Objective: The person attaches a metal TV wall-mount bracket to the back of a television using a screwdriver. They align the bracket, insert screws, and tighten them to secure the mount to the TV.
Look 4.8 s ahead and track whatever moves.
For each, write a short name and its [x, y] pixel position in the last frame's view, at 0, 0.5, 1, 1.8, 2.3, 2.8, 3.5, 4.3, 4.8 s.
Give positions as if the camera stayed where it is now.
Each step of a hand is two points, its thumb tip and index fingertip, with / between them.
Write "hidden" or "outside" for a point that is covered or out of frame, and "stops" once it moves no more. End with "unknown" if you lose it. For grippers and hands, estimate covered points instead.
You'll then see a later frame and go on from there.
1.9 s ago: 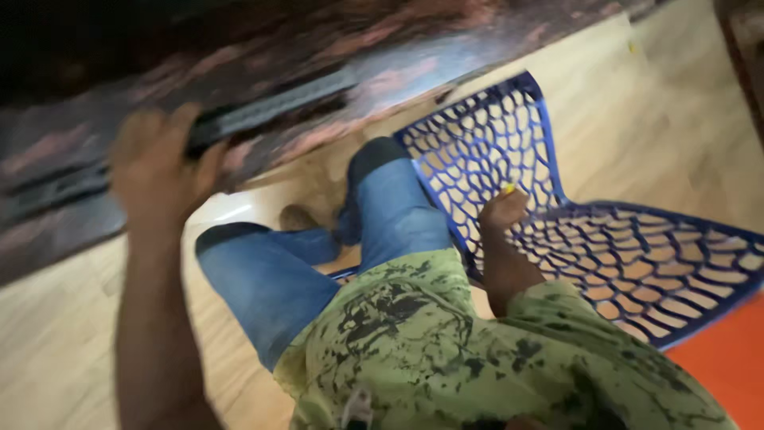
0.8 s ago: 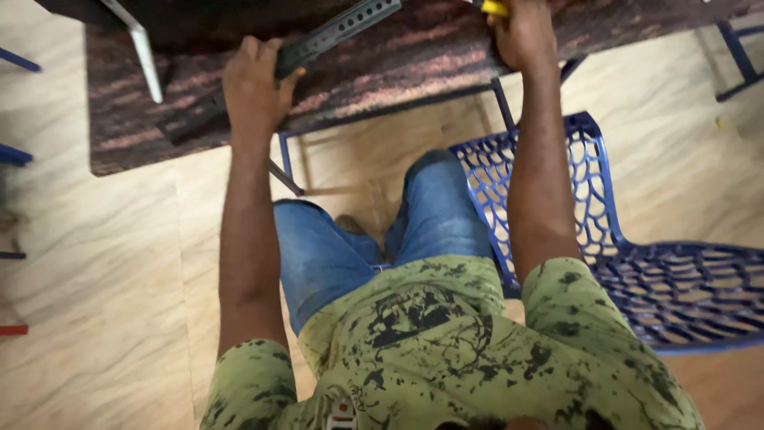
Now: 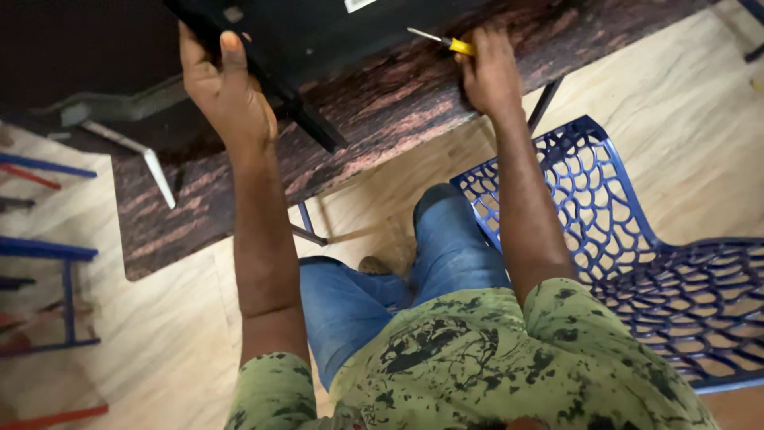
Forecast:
black metal TV mount bracket: [221, 38] [251, 27] [247, 23] [243, 35] [243, 31] [261, 36] [297, 44] [302, 66] [315, 73]
yellow-handled screwdriver: [455, 45] [556, 38] [548, 49] [542, 49] [539, 50] [357, 52] [325, 68] [329, 62] [333, 65]
left hand: [233, 33]/outside [267, 28]/outside [302, 57]/[250, 29] [296, 68]/[266, 47] [273, 53]/[259, 37] [274, 48]/[258, 36] [279, 29]/[268, 28] [279, 42]/[270, 39] unknown
right hand: [458, 54]/[472, 32] [546, 25]/[546, 24] [541, 34]/[539, 38] [518, 49]/[519, 61] [529, 39]/[532, 38] [342, 44]/[356, 44] [314, 70]/[323, 61] [314, 69]/[330, 66] [319, 71]/[332, 66]

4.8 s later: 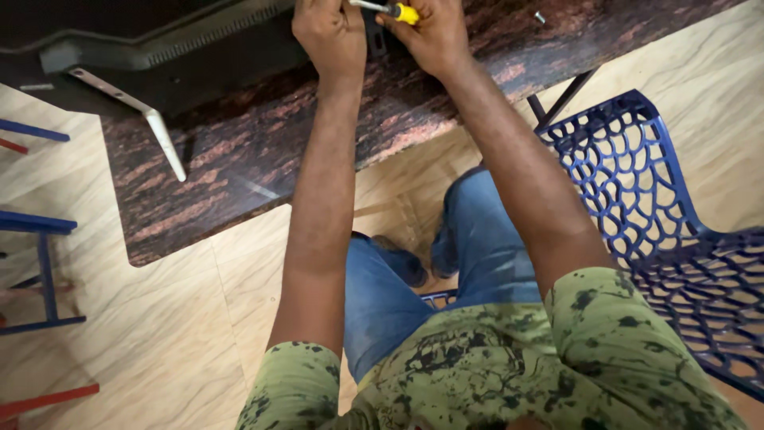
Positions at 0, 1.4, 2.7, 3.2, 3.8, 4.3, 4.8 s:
black metal TV mount bracket: [375, 21] outside outside outside outside [370, 18] [368, 16]
yellow-handled screwdriver: [399, 12] [389, 15] [397, 2] outside [409, 0] [404, 5] [403, 4]
right hand: [380, 19]/[397, 14] [389, 15]/[389, 2] [376, 12]/[396, 6] outside/[407, 0] [385, 10]/[393, 4] [382, 10]/[390, 10] [380, 10]/[387, 6]

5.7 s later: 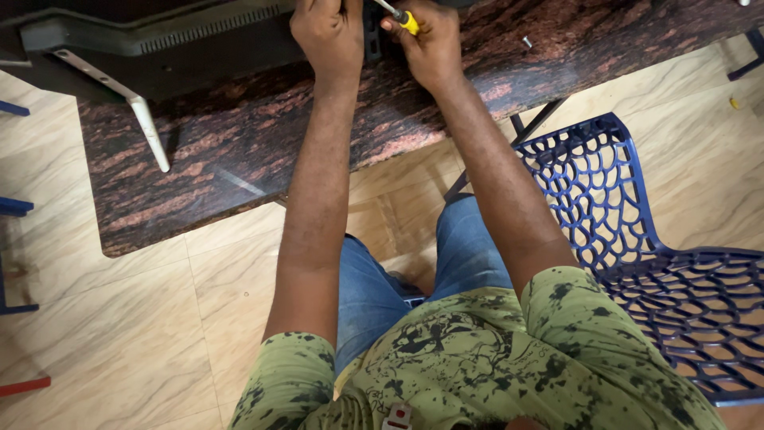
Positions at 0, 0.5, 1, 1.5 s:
black metal TV mount bracket: [371, 24] [370, 29] [371, 16] outside
yellow-handled screwdriver: [403, 19] [401, 22] [396, 33] [393, 37]

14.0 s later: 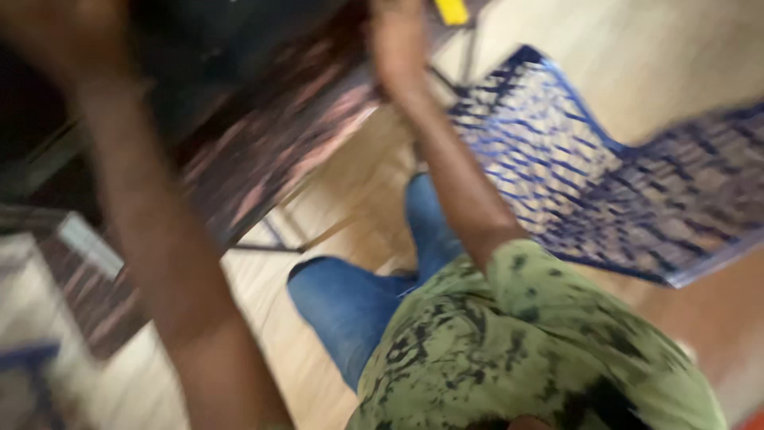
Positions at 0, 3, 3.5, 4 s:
left hand: [242, 17]/outside outside unknown

